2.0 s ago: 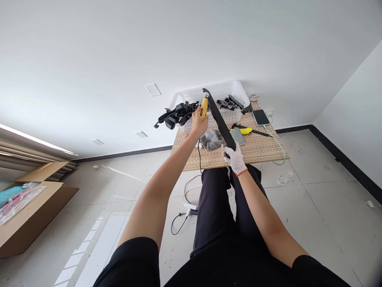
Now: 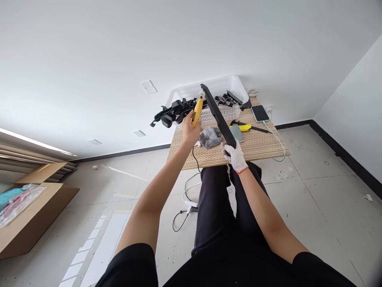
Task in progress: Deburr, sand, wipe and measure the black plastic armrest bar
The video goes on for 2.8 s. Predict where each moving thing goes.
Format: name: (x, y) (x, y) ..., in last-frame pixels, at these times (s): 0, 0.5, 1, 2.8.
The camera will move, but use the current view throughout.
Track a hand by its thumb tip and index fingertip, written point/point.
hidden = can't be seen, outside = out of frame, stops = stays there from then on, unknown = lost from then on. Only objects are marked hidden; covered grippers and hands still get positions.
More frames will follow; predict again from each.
yellow rotary tool: (198, 111) (188, 141) (181, 149) (178, 151)
left hand: (199, 119)/(194, 110) (189, 150)/(185, 139) (182, 157)/(178, 149) unknown

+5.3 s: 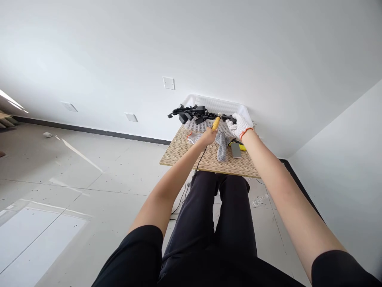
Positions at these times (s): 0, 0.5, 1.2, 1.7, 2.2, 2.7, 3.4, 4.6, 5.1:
long black plastic armrest bar: hidden (227, 118) (229, 120) (226, 118) (231, 115) (236, 121) (236, 120) (230, 117) (228, 124)
yellow rotary tool: (215, 124) (215, 123) (215, 128) (177, 150) stops
grey wiping cloth: (221, 146) (221, 146) (221, 146) (221, 146) (221, 146) (222, 140) (237, 139) (231, 127) (224, 133)
left hand: (218, 130)/(214, 132) (216, 127)/(214, 130) (215, 133)/(210, 136) (176, 158)/(174, 154) (204, 153)/(200, 146) (212, 153)/(218, 146) (236, 148)/(234, 148) (227, 125)/(227, 129) (224, 134)/(223, 137)

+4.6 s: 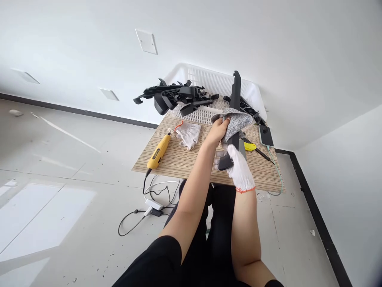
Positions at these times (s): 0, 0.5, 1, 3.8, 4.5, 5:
long black plastic armrest bar: (235, 108) (231, 115) (219, 114) (222, 113) stops
grey wiping cloth: (235, 122) (225, 126) (220, 128) (218, 130) (222, 135) (221, 138)
left hand: (230, 118)/(230, 124) (224, 130)/(222, 134) (216, 126)/(215, 125) (219, 142)/(220, 145) (223, 138)/(223, 141) (223, 145)/(223, 145)
right hand: (227, 147)/(223, 145) (224, 143)/(219, 136) (226, 139)/(219, 143) (213, 150)/(213, 150) (213, 154)/(211, 149) (218, 150)/(216, 150)

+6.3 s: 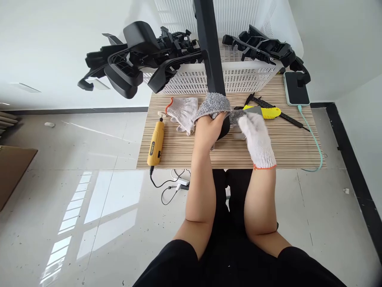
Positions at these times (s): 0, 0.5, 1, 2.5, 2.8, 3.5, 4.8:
long black plastic armrest bar: (213, 64) (205, 60) (238, 65) (223, 78) (216, 78) (208, 72) (204, 53)
grey wiping cloth: (216, 107) (220, 108) (222, 131) (230, 132) (226, 130) (211, 129) (194, 84)
left hand: (225, 110)/(224, 111) (216, 104)/(216, 105) (214, 114)/(208, 119) (215, 150)/(217, 149) (220, 150)/(218, 153) (229, 156)/(220, 156) (227, 150)/(225, 149)

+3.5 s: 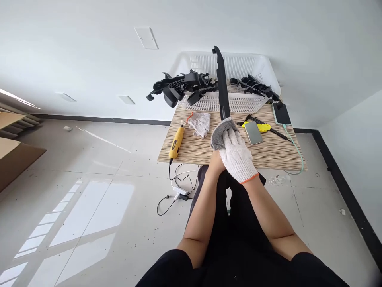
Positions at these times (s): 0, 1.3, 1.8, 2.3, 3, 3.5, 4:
long black plastic armrest bar: (223, 97) (222, 88) (233, 96) (234, 97) (236, 98) (230, 94) (229, 100)
grey wiping cloth: (221, 132) (213, 104) (222, 115) (223, 122) (227, 130) (221, 118) (219, 126)
right hand: (223, 146)/(224, 130) (205, 115)/(220, 101) (209, 126)/(220, 112) (217, 125)/(231, 126) (215, 124)/(231, 123) (215, 120)/(227, 111) (216, 124)/(227, 120)

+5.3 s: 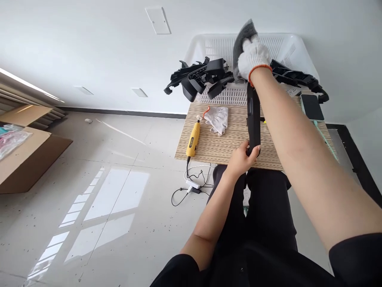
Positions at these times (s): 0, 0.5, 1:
long black plastic armrest bar: (253, 104) (263, 106) (264, 109)

